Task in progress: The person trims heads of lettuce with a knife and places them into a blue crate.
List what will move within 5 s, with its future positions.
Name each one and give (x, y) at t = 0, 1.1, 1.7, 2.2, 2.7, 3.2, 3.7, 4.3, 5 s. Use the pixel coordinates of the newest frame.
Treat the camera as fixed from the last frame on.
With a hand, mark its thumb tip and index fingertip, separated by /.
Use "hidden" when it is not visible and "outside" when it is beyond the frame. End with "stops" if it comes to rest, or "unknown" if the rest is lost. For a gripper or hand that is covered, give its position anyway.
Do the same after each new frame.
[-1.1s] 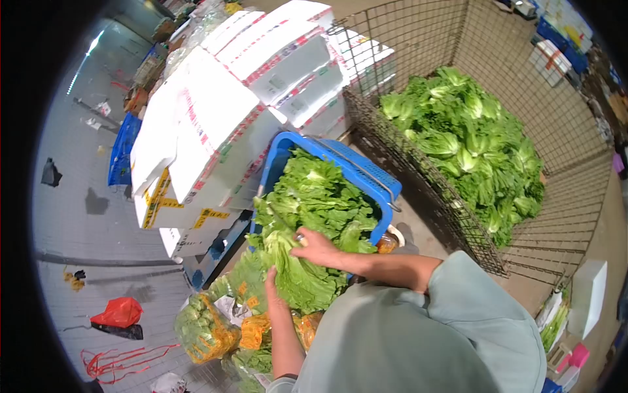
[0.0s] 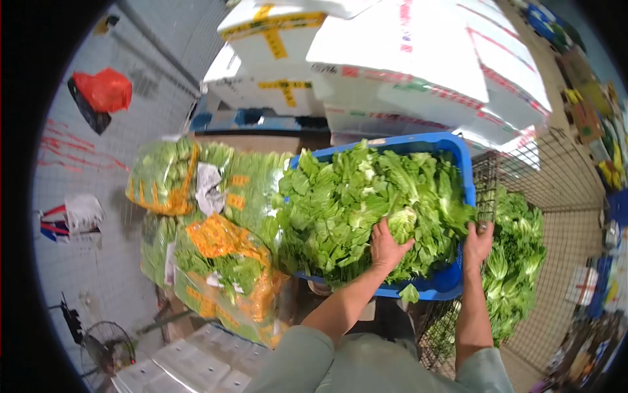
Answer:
blue plastic crate: (378, 216) (381, 220) (371, 231) (362, 235) stops
knife: (484, 214) (480, 217) (489, 237) (480, 244) (381, 236) hidden hidden (427, 201) (425, 209)
head of lettuce: (401, 228) (413, 266) stops
pile of loose lettuce leaves: (348, 208) (348, 208) (348, 208) (348, 208) (349, 224) (347, 229) (355, 229) (355, 226) (360, 233)
left hand: (411, 239)/(383, 217) (283, 222)/(289, 229) (262, 237)/(264, 236) (251, 235)/(250, 234) (331, 246)/(319, 223) (336, 222)/(327, 209) (339, 225)/(329, 210) (322, 197)/(307, 183) (310, 202)/(299, 195)
right hand: (472, 223)/(480, 223) (469, 217)/(475, 217) (479, 242)/(482, 241) (470, 247)/(473, 248) (369, 261)/(369, 261) (355, 231)/(357, 235) (357, 229)/(358, 227) (412, 208)/(411, 212) (412, 209)/(409, 221)

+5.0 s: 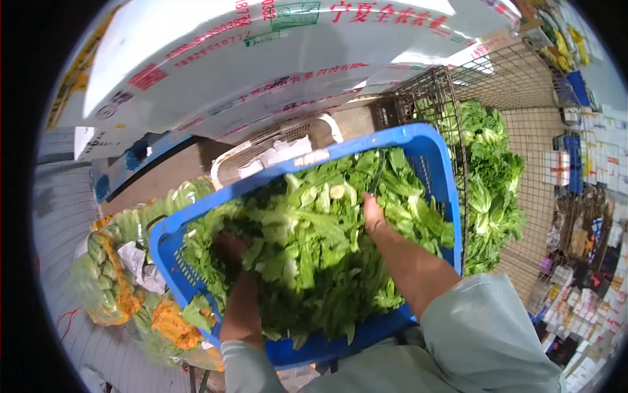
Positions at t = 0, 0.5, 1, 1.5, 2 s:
knife: (377, 180) (320, 304) (318, 303) (316, 301) (445, 240)
head of lettuce: (394, 285) (394, 285) (394, 285) (394, 285) (404, 294)
pile of loose lettuce leaves: (309, 241) (284, 285) (300, 235) (298, 237) (330, 267)
left hand: (236, 228)/(221, 227) (269, 321)/(262, 323) (297, 286)/(291, 285) (292, 296)/(289, 287) (391, 291)/(364, 277)
right hand: (360, 191)/(363, 201) (317, 313)/(323, 318) (311, 291)/(320, 293) (316, 311)/(322, 315) (442, 273)/(439, 266)

